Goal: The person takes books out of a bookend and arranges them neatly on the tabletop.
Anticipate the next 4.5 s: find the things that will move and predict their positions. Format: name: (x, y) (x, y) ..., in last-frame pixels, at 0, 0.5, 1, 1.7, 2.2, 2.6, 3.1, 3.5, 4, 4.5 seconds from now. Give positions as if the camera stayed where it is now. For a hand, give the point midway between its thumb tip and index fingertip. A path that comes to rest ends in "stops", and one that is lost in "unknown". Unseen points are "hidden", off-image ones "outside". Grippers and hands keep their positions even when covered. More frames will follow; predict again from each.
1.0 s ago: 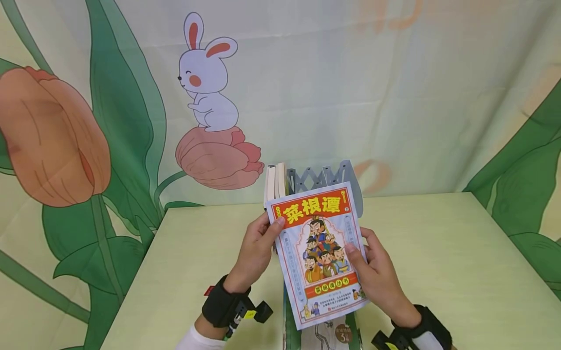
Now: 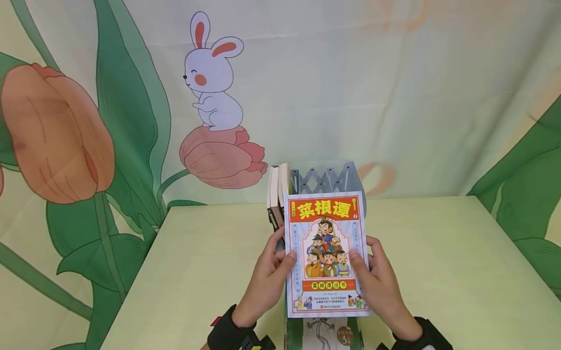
light blue cartoon book with red title banner: (326, 255) (326, 268) (323, 288) (322, 301) (322, 306) (323, 310) stops
left hand: (284, 230) (283, 240) (283, 255) (285, 269) (286, 274) (285, 277) (281, 264) (277, 244) (264, 213) (263, 207)
right hand: (337, 236) (337, 247) (334, 261) (331, 275) (330, 278) (331, 283) (336, 271) (338, 255) (335, 256) (331, 259)

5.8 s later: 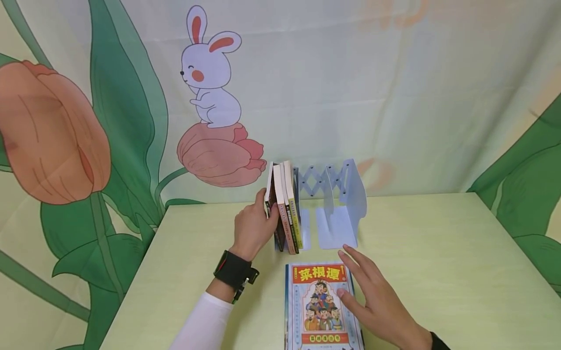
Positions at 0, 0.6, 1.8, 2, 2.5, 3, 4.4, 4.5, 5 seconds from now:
dark Sherlock Holmes book: (273, 202) (272, 203) (264, 200) (261, 197) (253, 190) (250, 186) (305, 233) (308, 237) (317, 254)
left hand: (266, 195) (265, 192) (256, 194) (254, 195) (242, 194) (231, 194) (268, 212) (270, 213) (281, 218)

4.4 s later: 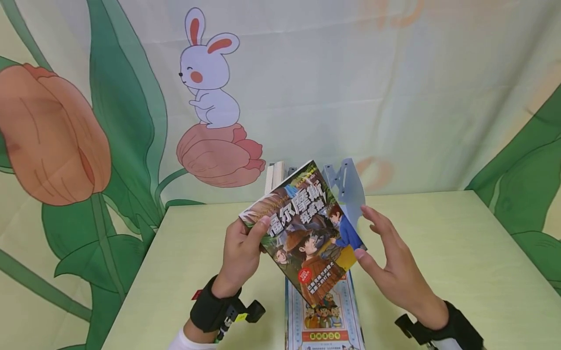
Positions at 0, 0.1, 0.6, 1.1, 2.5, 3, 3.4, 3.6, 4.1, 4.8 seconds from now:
dark Sherlock Holmes book: (303, 231) (306, 235) (315, 252) (317, 259) (326, 266) (324, 286) (325, 297) (325, 301) (325, 305) (321, 310)
left hand: (266, 210) (269, 212) (279, 217) (278, 220) (282, 240) (285, 258) (287, 269) (287, 273) (286, 278) (281, 276)
right hand: (346, 224) (345, 224) (337, 231) (339, 241) (338, 252) (337, 262) (336, 272) (335, 276) stops

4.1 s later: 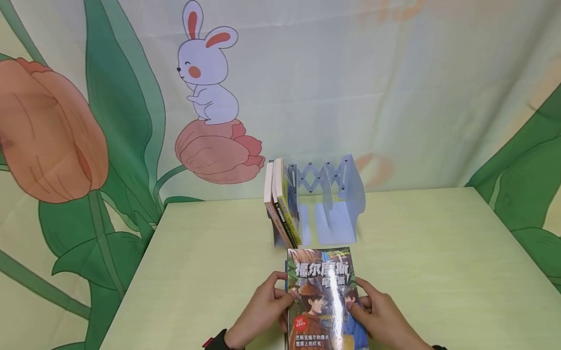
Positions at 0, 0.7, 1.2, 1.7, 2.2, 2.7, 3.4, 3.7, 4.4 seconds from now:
pink and white book: (273, 204) (273, 204) (273, 204) (273, 204) (273, 204) (272, 204) (271, 204) (268, 203) (264, 197)
left hand: (286, 274) (281, 273) (275, 261) (267, 234) (264, 204) (265, 197) (265, 193) (263, 192) (255, 191)
right hand: (333, 276) (336, 275) (333, 268) (329, 266) (331, 264) (330, 264) (330, 259) stops

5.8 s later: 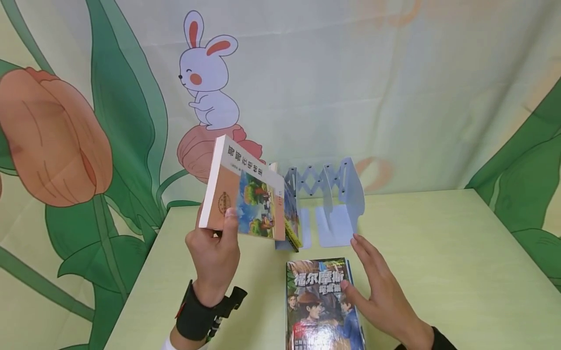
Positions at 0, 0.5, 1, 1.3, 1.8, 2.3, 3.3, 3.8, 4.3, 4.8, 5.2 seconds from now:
pink and white book: (245, 195) (260, 202) (278, 214) (290, 225) (303, 246) (311, 258) (313, 263) (315, 252) (319, 259) (324, 277) (324, 286)
left hand: (228, 200) (238, 207) (251, 211) (256, 212) (268, 219) (276, 223) (278, 221) (282, 235) (282, 238) (287, 246) (287, 252)
right hand: (334, 251) (339, 240) (341, 230) (340, 229) (337, 225) (332, 228) (332, 238) (336, 235) (333, 245) (332, 255) (331, 262)

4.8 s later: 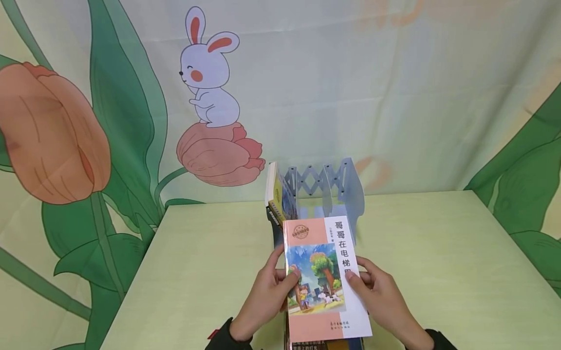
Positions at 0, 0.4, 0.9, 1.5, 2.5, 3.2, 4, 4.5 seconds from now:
pink and white book: (324, 277) (324, 286) (324, 291) (322, 302) stops
left hand: (287, 246) (287, 252) (288, 257) (265, 239) (265, 214) (266, 202) (271, 199) (272, 202)
right hand: (332, 255) (331, 262) (330, 267) (332, 261) (325, 262) stops

